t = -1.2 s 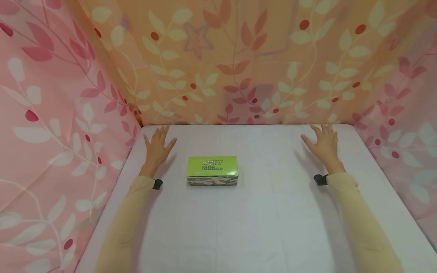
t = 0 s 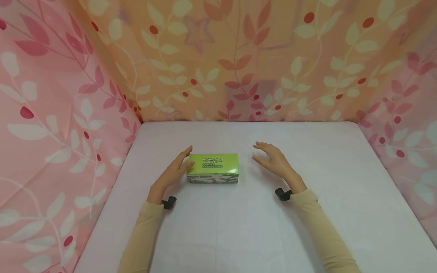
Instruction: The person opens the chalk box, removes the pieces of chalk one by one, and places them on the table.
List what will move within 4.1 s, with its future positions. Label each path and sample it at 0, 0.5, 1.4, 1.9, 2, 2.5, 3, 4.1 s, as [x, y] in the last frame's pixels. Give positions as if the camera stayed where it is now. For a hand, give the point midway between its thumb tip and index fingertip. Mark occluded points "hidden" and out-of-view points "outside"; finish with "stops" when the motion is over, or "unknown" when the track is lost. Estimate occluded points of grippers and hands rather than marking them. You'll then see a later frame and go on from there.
left hand: [191, 155] [194, 165] stops
right hand: [253, 153] [235, 162] [230, 165] [230, 167] [230, 167] [230, 165] [230, 164] [234, 150]

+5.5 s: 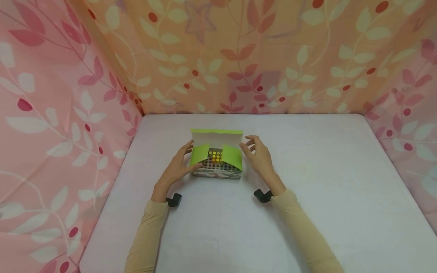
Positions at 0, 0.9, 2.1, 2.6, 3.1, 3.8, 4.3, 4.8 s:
left hand: [195, 153] [186, 154] [187, 163] [173, 157] [187, 150] [204, 153] unknown
right hand: [242, 140] [241, 157] [247, 171] [256, 158] [248, 150] [223, 159] stops

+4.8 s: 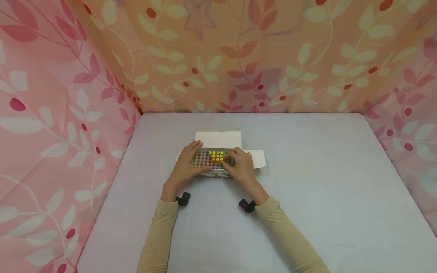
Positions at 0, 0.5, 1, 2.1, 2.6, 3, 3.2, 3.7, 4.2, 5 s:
bright yellow chalk stick: [222, 159] [222, 159] [222, 158] [222, 158] [223, 157] [238, 148] [248, 146] [268, 147] [282, 153] [301, 167]
right hand: [221, 161] [222, 161] [222, 160] [222, 159] [223, 154] [242, 143] [252, 140] [275, 138] [288, 144] [307, 156]

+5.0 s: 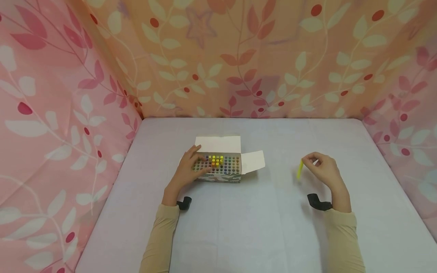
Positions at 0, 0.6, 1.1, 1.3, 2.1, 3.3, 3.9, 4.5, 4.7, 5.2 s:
bright yellow chalk stick: [300, 171] [290, 176] [282, 178] [279, 177] [275, 177] stops
right hand: [305, 160] [293, 165] [283, 168] [280, 168] [276, 169] [274, 155] [251, 150] [224, 157] [217, 157] [209, 157]

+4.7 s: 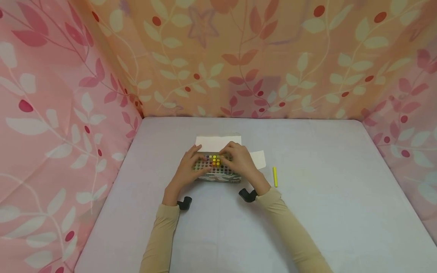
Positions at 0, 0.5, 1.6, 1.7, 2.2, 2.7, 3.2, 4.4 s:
pale yellow chalk stick: [214, 157] [213, 157] [212, 156] [212, 156] [219, 154] [237, 151] [251, 151] [283, 168]
right hand: [218, 157] [210, 157] [211, 152] [211, 151] [220, 149] [240, 144] [256, 143] [286, 158]

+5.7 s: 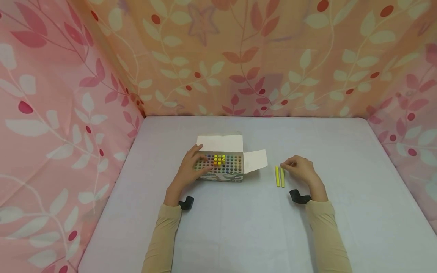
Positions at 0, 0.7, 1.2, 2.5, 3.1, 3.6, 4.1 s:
right hand: [282, 167] [282, 167] [282, 166] [248, 150] [223, 159] [213, 164] [213, 165]

